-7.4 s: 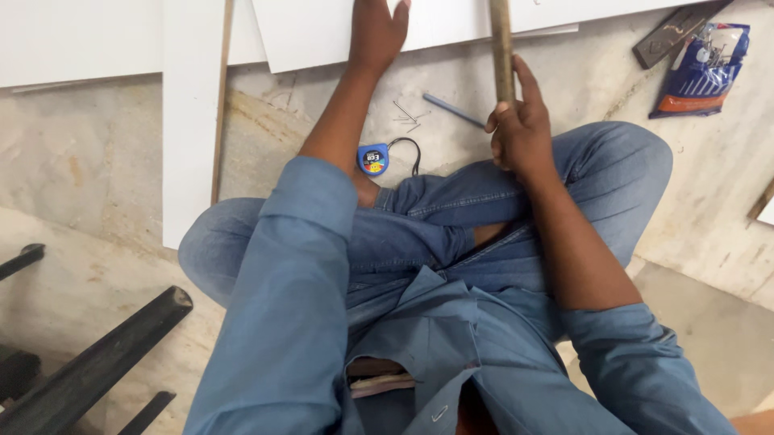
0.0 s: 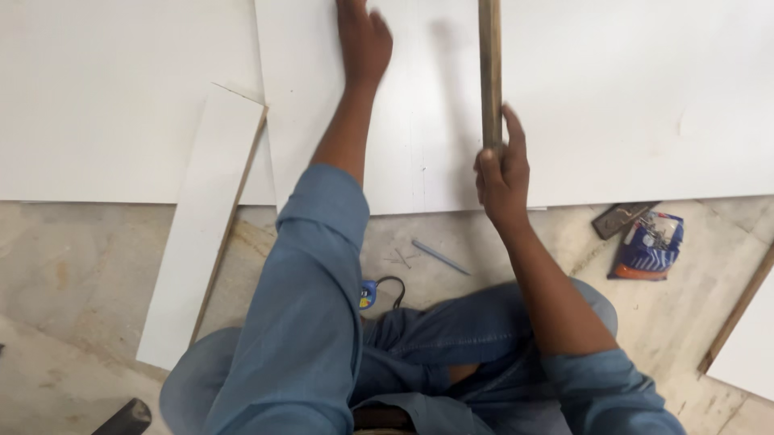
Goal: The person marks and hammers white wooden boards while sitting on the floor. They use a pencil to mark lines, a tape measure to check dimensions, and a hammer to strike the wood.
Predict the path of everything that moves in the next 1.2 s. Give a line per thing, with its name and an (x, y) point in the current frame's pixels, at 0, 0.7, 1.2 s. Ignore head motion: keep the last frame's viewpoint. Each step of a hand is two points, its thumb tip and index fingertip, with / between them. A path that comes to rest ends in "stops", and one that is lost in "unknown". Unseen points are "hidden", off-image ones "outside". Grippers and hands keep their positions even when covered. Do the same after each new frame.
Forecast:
wooden-handled hammer: (490, 54) (509, 164) (506, 202)
left hand: (370, 16)/outside (375, 206)/(363, 172) (360, 202)/(341, 169)
right hand: (486, 148)/(510, 106) (499, 220)/(496, 212) (505, 238)/(496, 235)

